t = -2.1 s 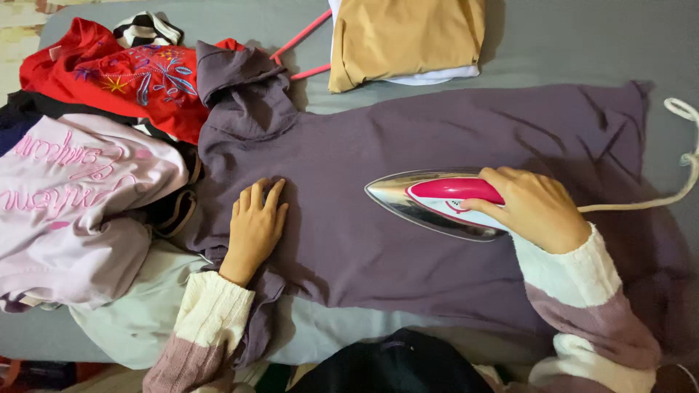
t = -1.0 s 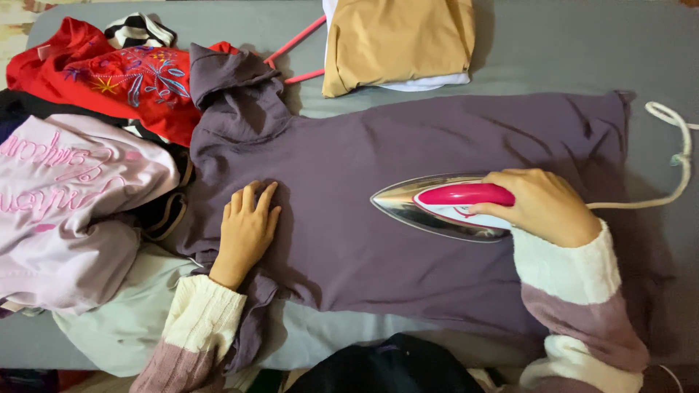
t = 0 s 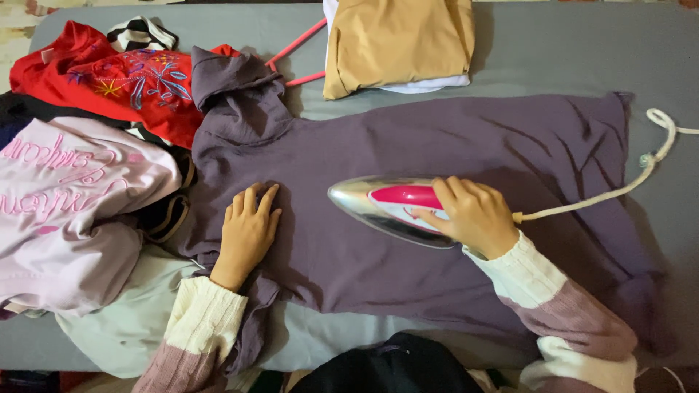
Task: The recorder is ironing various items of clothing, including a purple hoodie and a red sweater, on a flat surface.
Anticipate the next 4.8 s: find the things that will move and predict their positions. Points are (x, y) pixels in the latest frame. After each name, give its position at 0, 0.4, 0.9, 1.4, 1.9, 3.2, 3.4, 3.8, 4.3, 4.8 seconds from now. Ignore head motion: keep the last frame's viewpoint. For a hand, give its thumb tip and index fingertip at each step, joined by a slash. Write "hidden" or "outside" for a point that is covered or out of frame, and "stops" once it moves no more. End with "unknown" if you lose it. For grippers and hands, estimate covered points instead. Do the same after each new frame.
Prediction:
pink and white iron: (415, 206) (403, 232) (442, 189) (403, 238) (437, 193) (436, 198) (450, 189) (416, 220) (413, 223) (439, 194)
right hand: (415, 210)/(442, 190) (406, 250)/(421, 213) (445, 192)/(474, 174) (406, 257)/(419, 219) (443, 201)/(470, 179) (439, 208)/(467, 182) (450, 194)/(486, 175) (415, 239)/(436, 201) (413, 242)/(431, 204) (438, 199)/(472, 181)

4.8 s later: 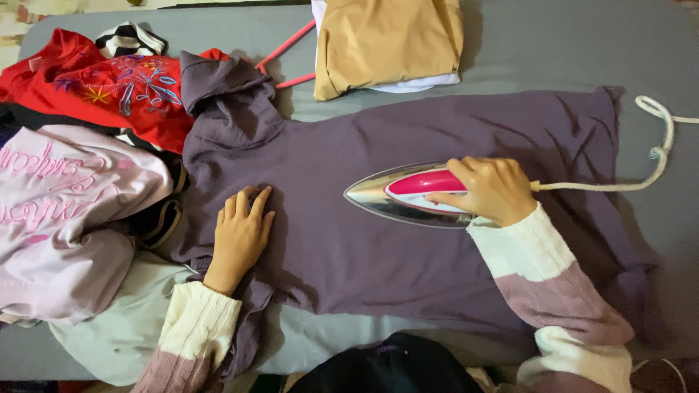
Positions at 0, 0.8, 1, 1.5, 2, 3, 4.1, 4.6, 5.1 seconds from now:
pink and white iron: (430, 192) (421, 204) (436, 186) (404, 225) (414, 212) (393, 251) (479, 155) stops
left hand: (271, 213)/(265, 187) (272, 214)/(265, 187) (271, 214)/(265, 186) (272, 213)/(265, 187) (272, 214)/(266, 187) (272, 214)/(267, 187) (320, 270)/(294, 197) stops
right hand: (429, 198)/(462, 178) (421, 217)/(450, 189) (437, 188)/(474, 172) (403, 247)/(422, 208) (416, 232)/(436, 194) (394, 275)/(412, 237) (477, 146)/(520, 145) stops

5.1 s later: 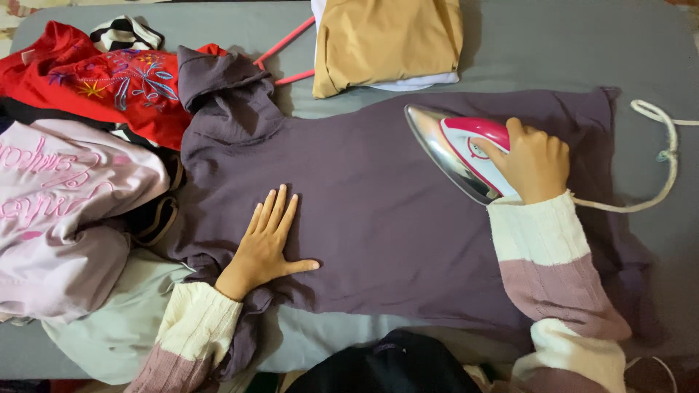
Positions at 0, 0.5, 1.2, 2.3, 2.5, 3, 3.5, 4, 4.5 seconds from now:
pink and white iron: (476, 152) (464, 156) (453, 161) (408, 201) (422, 184) (470, 153) (474, 150) (467, 155) (463, 162)
left hand: (318, 268)/(292, 196) (318, 268)/(293, 195) (318, 269)/(292, 196) (311, 252)/(277, 190) stops
right hand: (474, 142)/(518, 143) (461, 148)/(505, 144) (452, 156)/(494, 148) (406, 205)/(441, 187) (422, 178)/(462, 172) (470, 143)/(511, 143) (474, 139)/(516, 141) (467, 146)/(510, 140) (465, 156)/(505, 146)

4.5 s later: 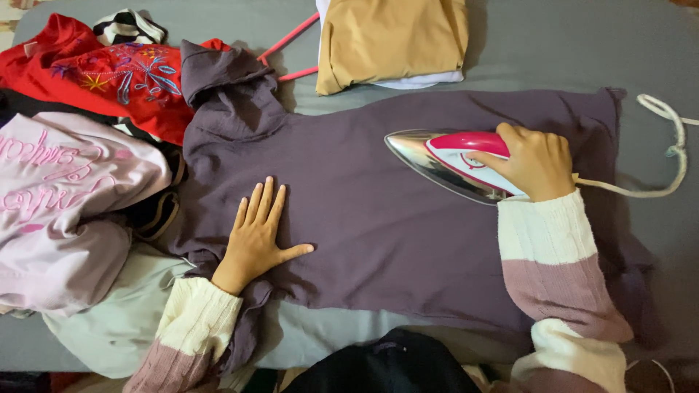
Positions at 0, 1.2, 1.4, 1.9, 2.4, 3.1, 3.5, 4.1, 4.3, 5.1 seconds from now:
pink and white iron: (467, 162) (350, 174) (350, 155) (393, 161) (492, 167) (526, 159) (553, 139) (403, 191) (376, 190) (411, 195)
left hand: (312, 251)/(279, 186) (289, 244)/(240, 188) (289, 244)/(240, 188) (297, 234)/(259, 178) (303, 242)/(267, 181) stops
right hand: (470, 156)/(510, 147) (336, 177)/(365, 151) (340, 149)/(371, 129) (390, 153)/(426, 142) (492, 161)/(538, 159) (531, 148)/(574, 149) (562, 129)/(599, 139) (401, 194)/(428, 172) (373, 197)/(400, 174) (413, 202)/(443, 181)

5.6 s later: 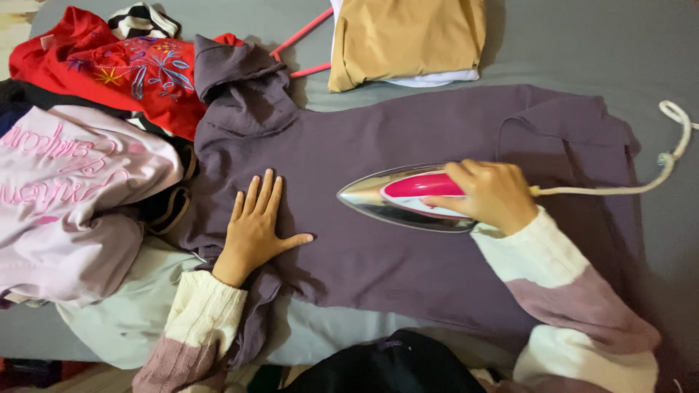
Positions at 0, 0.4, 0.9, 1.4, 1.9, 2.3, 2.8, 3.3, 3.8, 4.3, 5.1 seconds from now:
pink and white iron: (426, 195) (442, 196) (402, 203) (421, 199) (428, 204) (425, 202) (410, 207) (438, 202) (406, 198) (412, 196) (423, 181)
right hand: (428, 202)/(459, 181) (444, 200)/(477, 180) (398, 208)/(428, 187) (417, 203)/(446, 183) (429, 213)/(449, 189) (432, 208)/(434, 178) (423, 209)/(418, 184) (453, 202)/(444, 177) (407, 204)/(418, 170) (417, 204)/(430, 173) (422, 184)/(446, 161)

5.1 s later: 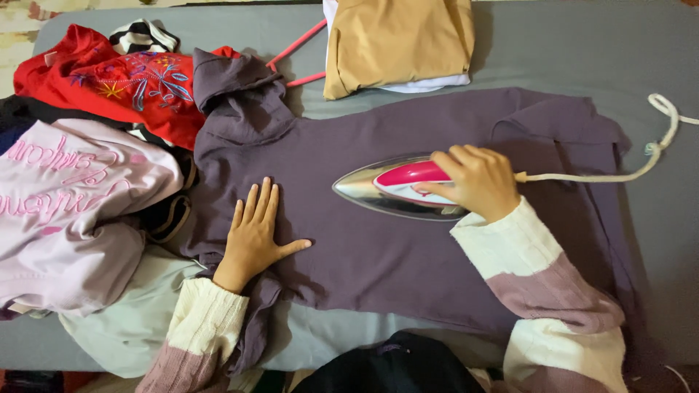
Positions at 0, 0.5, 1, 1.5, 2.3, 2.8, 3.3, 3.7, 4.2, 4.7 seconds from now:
pink and white iron: (418, 183) (477, 162) (451, 189) (421, 207) (459, 195) (459, 196) (430, 201) (416, 205) stops
right hand: (418, 187)/(440, 164) (478, 155)/(509, 146) (453, 193)/(472, 174) (422, 216)/(434, 192) (466, 198)/(476, 178) (464, 198)/(476, 180) (432, 205)/(438, 182) (418, 211)/(425, 184) stops

